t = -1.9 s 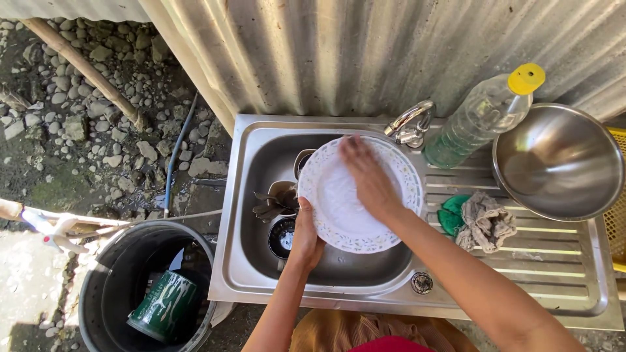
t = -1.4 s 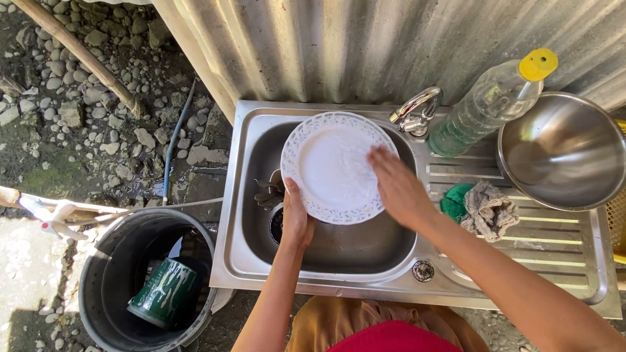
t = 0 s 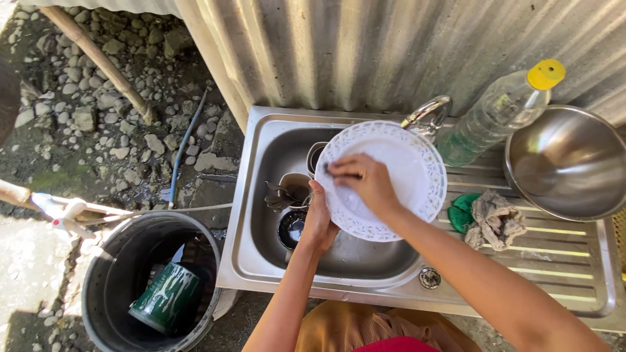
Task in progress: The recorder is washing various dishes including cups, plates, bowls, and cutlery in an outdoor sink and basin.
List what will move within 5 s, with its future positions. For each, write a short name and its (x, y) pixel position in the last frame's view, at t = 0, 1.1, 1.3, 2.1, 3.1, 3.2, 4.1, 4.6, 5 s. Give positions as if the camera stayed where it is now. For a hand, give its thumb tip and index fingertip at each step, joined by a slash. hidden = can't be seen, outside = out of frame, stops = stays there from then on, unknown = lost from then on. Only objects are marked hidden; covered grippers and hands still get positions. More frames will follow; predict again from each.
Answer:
white plate with patterned rim: (380, 181) (339, 169) (360, 173) (360, 157) (531, 163) (543, 157) (549, 173) stops
dark steel wool scourer: (330, 169) (363, 176) (325, 167) (397, 186) (379, 226) stops
stainless steel bowl: (567, 162) (567, 162) (567, 162) (567, 162) (618, 165) (590, 158) (567, 155) stops
grey dishcloth: (496, 221) (496, 221) (496, 221) (496, 221) (496, 221) (496, 221) (438, 159) (364, 148) (365, 151)
green scouring pad: (462, 211) (462, 211) (462, 211) (462, 211) hidden hidden (419, 188) (377, 168) (369, 170)
left hand: (310, 182)/(342, 177) (286, 179)/(304, 168) (302, 181)/(320, 174) (317, 183)/(333, 147) (489, 168)/(489, 160) (488, 164)/(487, 160) (398, 168)/(401, 157) (350, 133)/(359, 120) (343, 129)/(366, 122)
right hand: (336, 185)/(330, 170) (366, 184)/(362, 171) (328, 176)/(323, 163) (399, 192)/(401, 180) (619, 218)/outside (608, 206)/(617, 197) (451, 177)/(455, 159) (389, 153)/(409, 118) (377, 129)/(389, 121)

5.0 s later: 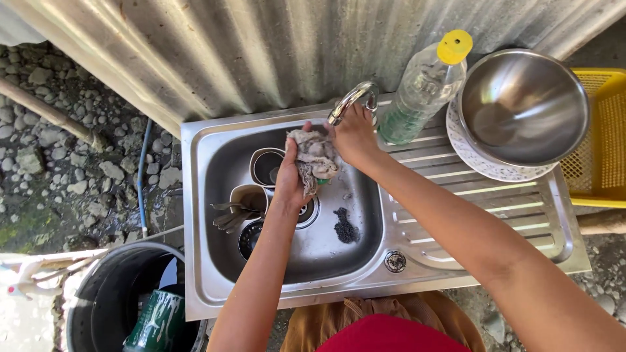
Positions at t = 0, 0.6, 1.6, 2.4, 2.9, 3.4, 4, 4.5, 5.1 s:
grey dishcloth: (315, 156) (331, 139) hidden (322, 143) (325, 142) (327, 141) (324, 139) (324, 135) (324, 129)
green scouring pad: (322, 178) (288, 145) hidden (280, 147) (304, 155) (325, 161) (326, 148) (327, 137) (335, 139)
left hand: (287, 138)/(309, 123) (304, 131)/(298, 147) (303, 130)/(312, 137) (301, 135)/(300, 142) (320, 130)/(332, 130) (320, 117)/(327, 116) (317, 134)/(330, 138) (309, 119)/(307, 104) (327, 122)/(328, 110)
right hand: (325, 126)/(335, 114) (346, 111)/(342, 113) (305, 141)/(311, 142) (330, 151)/(330, 146) (319, 111)/(329, 117) (336, 122)/(335, 147) (328, 119)/(332, 125) (330, 119)/(311, 114) (335, 99)/(327, 108)

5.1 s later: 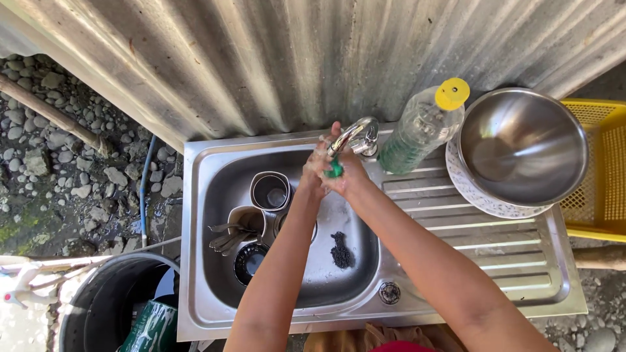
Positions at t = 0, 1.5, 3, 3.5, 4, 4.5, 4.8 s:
grey dishcloth: (324, 158) (558, 323) hidden hidden hidden hidden (532, 289)
green scouring pad: (334, 169) (511, 295) (404, 36) stops
left hand: (328, 150)/(330, 137) (397, 253)/(398, 236) outside outside outside outside outside
right hand: (337, 130)/(328, 138) (523, 305)/(555, 304) outside outside outside outside outside

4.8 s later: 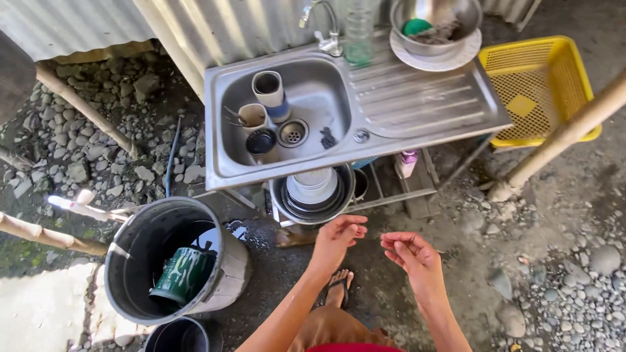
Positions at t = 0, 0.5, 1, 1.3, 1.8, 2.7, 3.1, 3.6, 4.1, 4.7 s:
lime green plastic cup: outside outside outside outside outside (604, 294) (588, 287) (573, 117) outside (228, 1)
turquoise plastic cup: outside outside outside outside outside outside (622, 299) (565, 156) (314, 56) (279, 75)
white printed cup with green interior: outside outside outside outside (494, 333) outside outside (557, 258) (368, 73) (290, 56)
left hand: (355, 226)/(363, 221) (362, 196)/(373, 195) (466, 234)/(474, 241) (468, 248)/(472, 256) (490, 280)/(523, 299) (536, 301)/(533, 297) (537, 281)/(522, 302) (484, 191)/(489, 185) (301, 94)/(303, 86) (271, 90)/(278, 86)
right hand: (399, 240)/(390, 235) (425, 221)/(418, 215) (486, 315)/(485, 308) (469, 314)/(481, 324) (478, 320)/(502, 311) outside outside/(572, 351) (535, 250)/(607, 257) (360, 95)/(384, 58) (294, 76)/(294, 44)

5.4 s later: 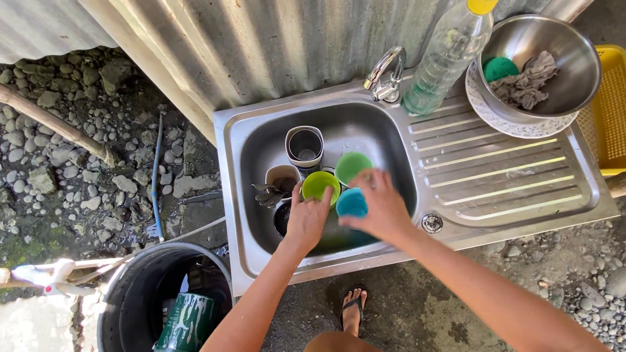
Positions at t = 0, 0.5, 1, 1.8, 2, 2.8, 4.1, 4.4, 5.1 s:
lime green plastic cup: (320, 189) (324, 196) (331, 190) (235, 161) (214, 179) (209, 198) (269, 191) stops
turquoise plastic cup: (352, 204) (366, 154) (353, 166) (349, 174) stops
bunch of metal cutlery: (267, 194) (267, 194) (267, 194) (267, 194) (267, 194) (274, 197) (513, 108) outside outside
left hand: (316, 214)/(328, 191) (318, 218)/(320, 218) (317, 210)/(329, 209) (229, 190)/(232, 185) (209, 208)/(209, 201) (204, 225)/(201, 219) (500, 228)/(520, 197) (545, 266)/(563, 243) (500, 271)/(510, 262)
right hand: (343, 224)/(351, 186) (364, 183)/(372, 175) (364, 193)/(362, 164) (302, 224)/(300, 207) (285, 222)/(286, 185) (269, 195)/(274, 190) (524, 124)/(547, 95) (582, 213)/(611, 185) (495, 292)/(499, 287)

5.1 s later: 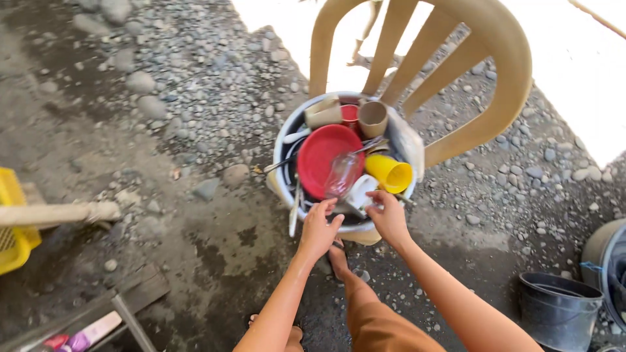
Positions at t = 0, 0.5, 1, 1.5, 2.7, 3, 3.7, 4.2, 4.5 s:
yellow plastic mug: (389, 173) (426, 212) (480, 203) (357, 203) outside outside hidden hidden hidden
clear glass jar: (341, 176) (379, 219) (409, 216) (329, 246) outside outside hidden hidden hidden
red plastic plate: (330, 161) (330, 161) (330, 161) (330, 161) (330, 161) (330, 161) (330, 161) (345, 230) (347, 232)
left hand: (341, 217)/(335, 199) (391, 227)/(359, 203) (406, 191)/(423, 201) (332, 245)/(332, 217) (199, 351)/outside (190, 348)/(157, 351) (332, 241)/(337, 225) (326, 208)/(325, 198) (327, 214)/(324, 204)
right hand: (367, 209)/(364, 197) (414, 223)/(424, 223) (519, 187)/(491, 179) (390, 190)/(381, 166) (200, 350)/(183, 346) (201, 330)/(184, 321) (362, 260)/(366, 253) (350, 218)/(372, 210) (346, 242)/(357, 231)

